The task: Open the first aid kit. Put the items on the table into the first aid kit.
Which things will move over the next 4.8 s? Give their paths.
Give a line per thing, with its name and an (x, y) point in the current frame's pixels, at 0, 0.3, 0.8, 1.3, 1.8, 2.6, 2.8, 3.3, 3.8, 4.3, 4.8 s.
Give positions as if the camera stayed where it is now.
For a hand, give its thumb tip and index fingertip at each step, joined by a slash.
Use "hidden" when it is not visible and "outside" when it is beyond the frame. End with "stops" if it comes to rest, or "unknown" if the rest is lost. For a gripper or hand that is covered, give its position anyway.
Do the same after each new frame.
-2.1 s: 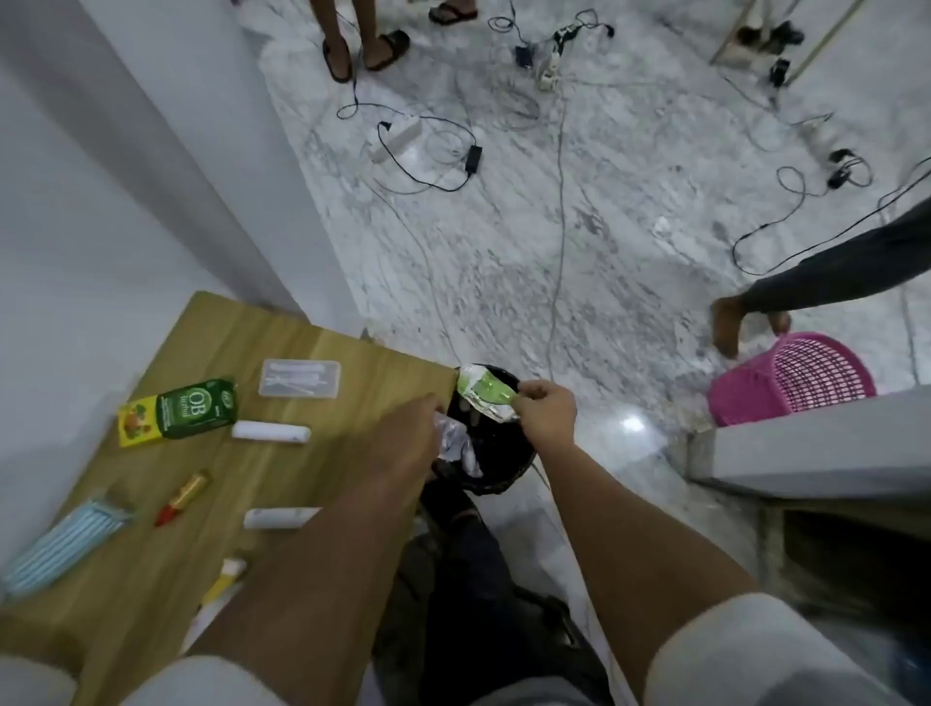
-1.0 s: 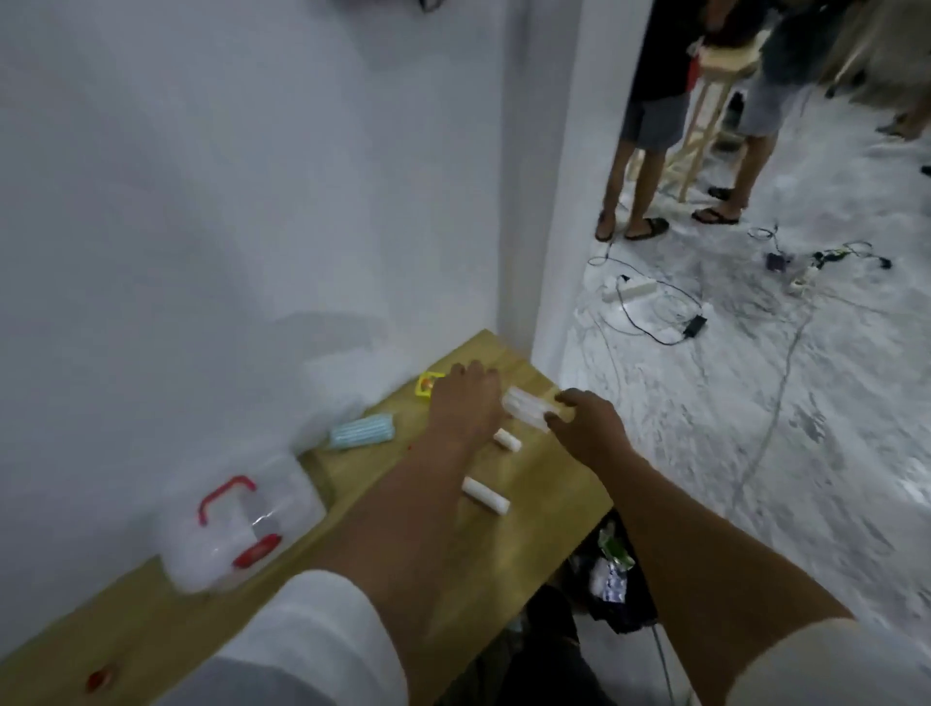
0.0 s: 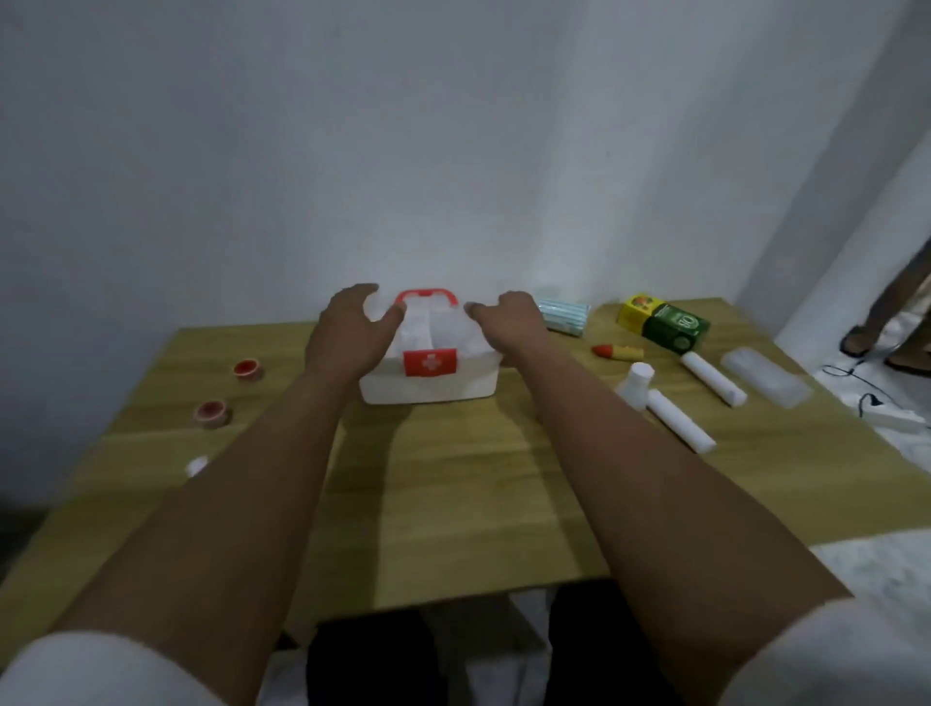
first aid kit with red handle: (429, 352) (432, 406) (425, 406) (434, 410) (437, 397) (446, 386) stops
green and yellow medicine box: (663, 322) (663, 322) (663, 322) (663, 322) (663, 322) (663, 322) (649, 320) (595, 251) (491, 361) (459, 381) (468, 383)
left hand: (403, 300)/(374, 283) (397, 349)/(354, 319) (426, 437)/(362, 346) (429, 447)/(333, 340) (424, 428)/(367, 353) (429, 411)/(389, 338) (429, 408)/(387, 335) (433, 410)/(393, 338) (432, 412)/(372, 338) (430, 411)/(378, 337) (433, 412)/(383, 338)
right hand: (466, 301)/(495, 311) (466, 365)/(482, 322) (434, 435)/(442, 373) (447, 314)/(445, 308) (452, 235)/(495, 266) (661, 348)/(676, 323) (672, 350)/(682, 319) (631, 272)/(629, 236) (523, 355)/(506, 328) (466, 386)/(462, 370) (613, 283)/(611, 280)

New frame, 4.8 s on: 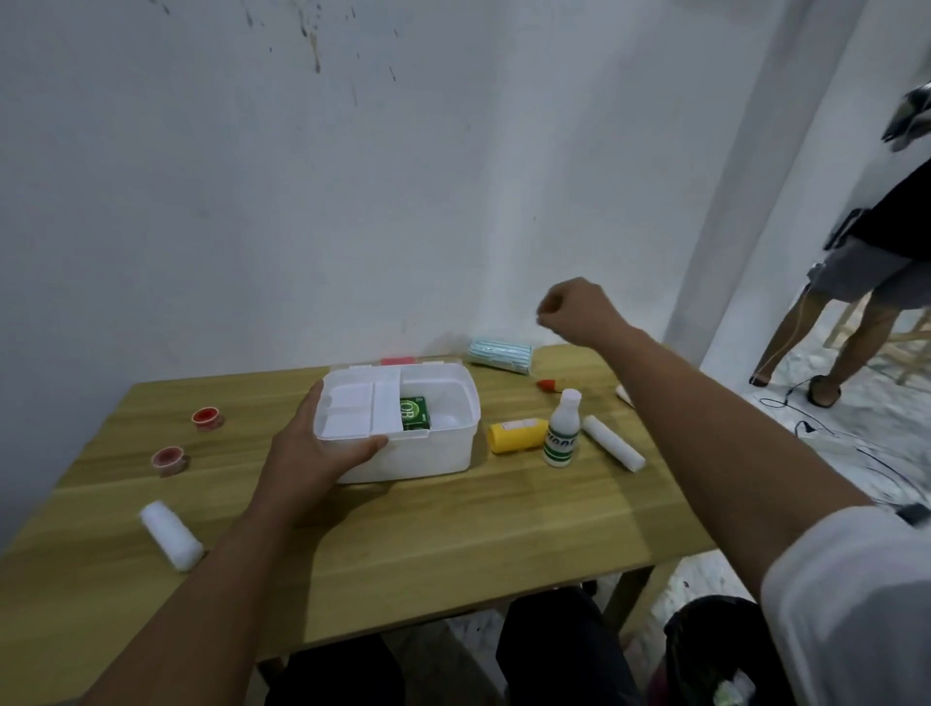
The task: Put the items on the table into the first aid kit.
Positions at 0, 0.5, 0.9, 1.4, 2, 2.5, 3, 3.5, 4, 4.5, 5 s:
clear plastic case: (674, 392) (674, 391) (624, 325) (430, 391) (411, 393) (411, 398) (411, 398) hidden hidden hidden hidden
pack of blue face masks: (500, 355) (500, 355) (500, 355) (500, 355) (500, 355) (500, 355) (495, 335) (445, 402) (416, 400) hidden hidden
white bottle with green label: (563, 428) (563, 428) (563, 428) (563, 428) (563, 428) (563, 428) (563, 428) (563, 428) (563, 428) (563, 428) (542, 373)
right hand: (543, 322)/(541, 319) (680, 426)/(677, 398) (630, 352)/(638, 329) (453, 404)/(438, 375) (418, 393)/(417, 367) (523, 355)/(513, 328) (513, 366)/(518, 344) (477, 400)/(459, 383) (428, 420)/(428, 422) (536, 366)/(540, 354) (541, 343)/(544, 332)

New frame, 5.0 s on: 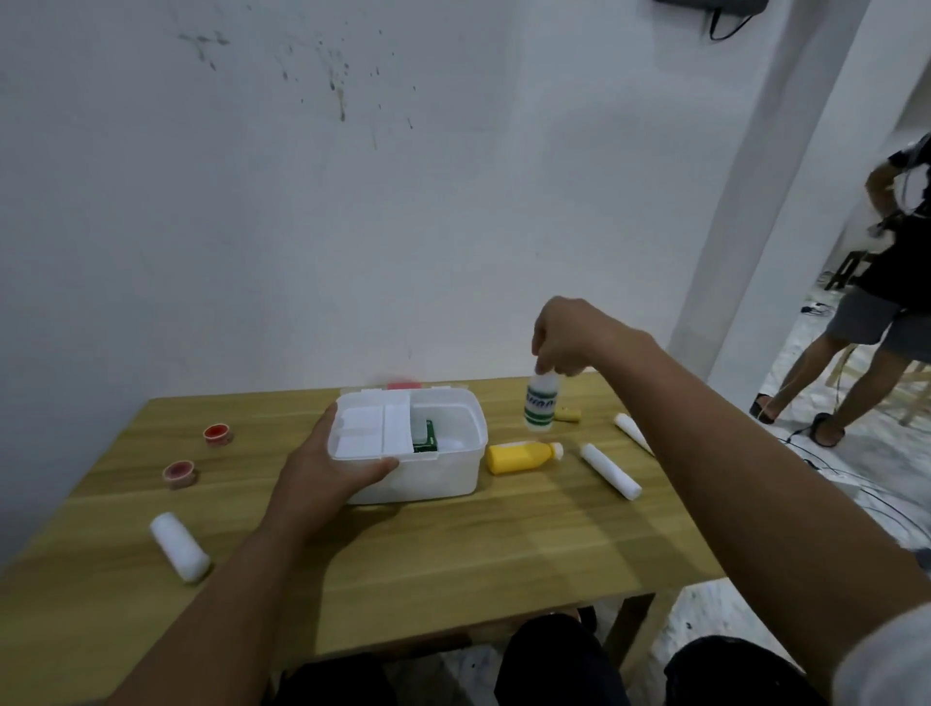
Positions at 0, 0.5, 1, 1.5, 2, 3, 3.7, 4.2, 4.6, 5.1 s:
white bottle with green label: (541, 397) (450, 419) (451, 406) stops
yellow bottle with white cap: (521, 457) (521, 457) (521, 457) (515, 438) (468, 397) (461, 427) stops
small yellow bottle with red cap: (566, 415) (566, 415) (566, 415) (566, 415) (566, 415) (541, 416) (440, 422) (441, 432) (442, 439) (442, 439)
white gauze roll: (631, 431) (631, 431) (631, 431) (631, 431) (631, 431) (631, 431) (631, 431) (631, 431) (621, 427) (612, 422)
right hand: (542, 371)/(545, 361) (453, 401)/(445, 386) (529, 407)/(519, 406) (541, 440)/(541, 426) (471, 372)/(467, 353) (542, 415)/(548, 422) (447, 414)/(437, 408) (443, 423)/(441, 430) (507, 361)/(507, 355) (595, 461)/(611, 433)

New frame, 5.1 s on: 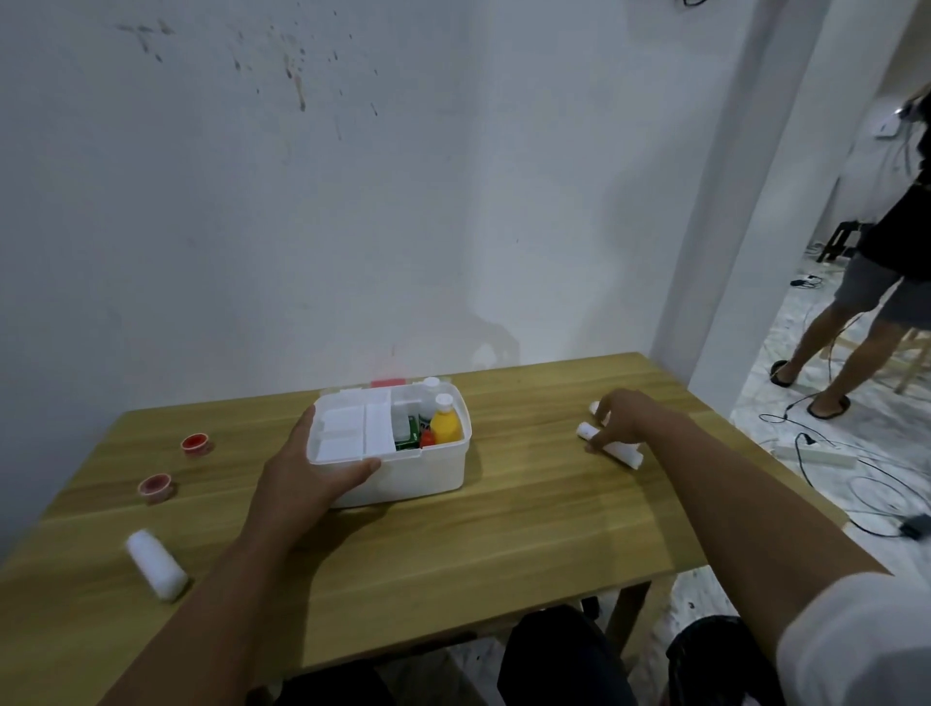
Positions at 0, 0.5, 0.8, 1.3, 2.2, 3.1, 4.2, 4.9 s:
white gauze roll: (598, 410) (580, 445) (515, 402) (454, 393) (458, 421) stops
white gauze roll: (611, 445) (563, 447) (502, 408) (436, 406) (438, 431) stops
red tape roll: (196, 444) (196, 444) (196, 444) (196, 444) (196, 444) (196, 444) (281, 379) (348, 434)
pale red tape roll: (156, 488) (156, 488) (156, 488) (156, 488) (156, 488) (182, 469) (263, 387) (304, 429)
left hand: (378, 464)/(328, 401) (379, 464)/(327, 401) (378, 464)/(328, 401) (379, 464)/(333, 401) (378, 466)/(329, 402) (181, 473)/(178, 492) (297, 380)/(287, 364) (358, 441)/(350, 422)
right hand: (585, 450)/(601, 420) (545, 443)/(570, 430) (486, 402)/(492, 365) (431, 393)/(453, 357) (436, 420)/(439, 412) (430, 466)/(422, 386) (431, 459)/(438, 381) (438, 455)/(442, 382)

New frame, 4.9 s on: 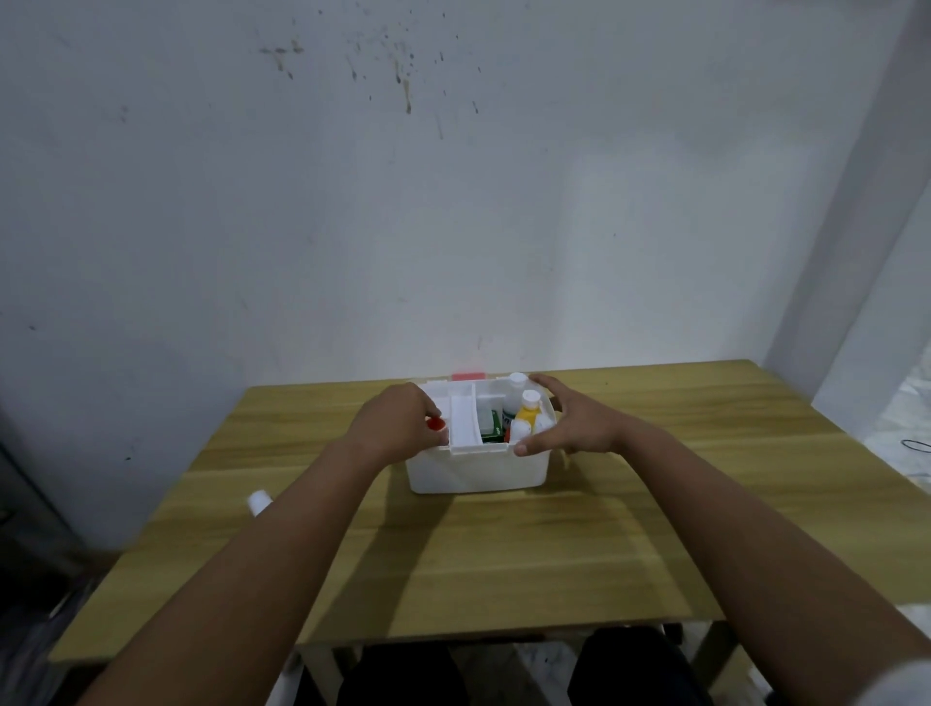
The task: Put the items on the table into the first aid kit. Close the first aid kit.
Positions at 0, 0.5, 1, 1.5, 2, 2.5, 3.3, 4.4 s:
first aid kit with red handle: (479, 435) (479, 435) (479, 435) (479, 435) (477, 442) (479, 435) (480, 453) (492, 380)
thick white bandage roll: (260, 502) (271, 527) (359, 430) (463, 419) (466, 426) stops
pale red tape roll: (396, 415) (419, 443) stops
left hand: (445, 430)/(437, 412) (293, 497)/(265, 492) (364, 408)/(348, 407) (482, 380)/(457, 379) (408, 360)/(406, 400) (407, 303)/(417, 338) (456, 444)/(445, 405) (487, 401)/(459, 338)
right hand: (522, 452)/(528, 379) (519, 453)/(528, 379) (517, 451)/(527, 377) (526, 453)/(533, 379) (535, 352)/(530, 387) (526, 302)/(518, 333) (495, 475)/(523, 406) (504, 402)/(525, 347)

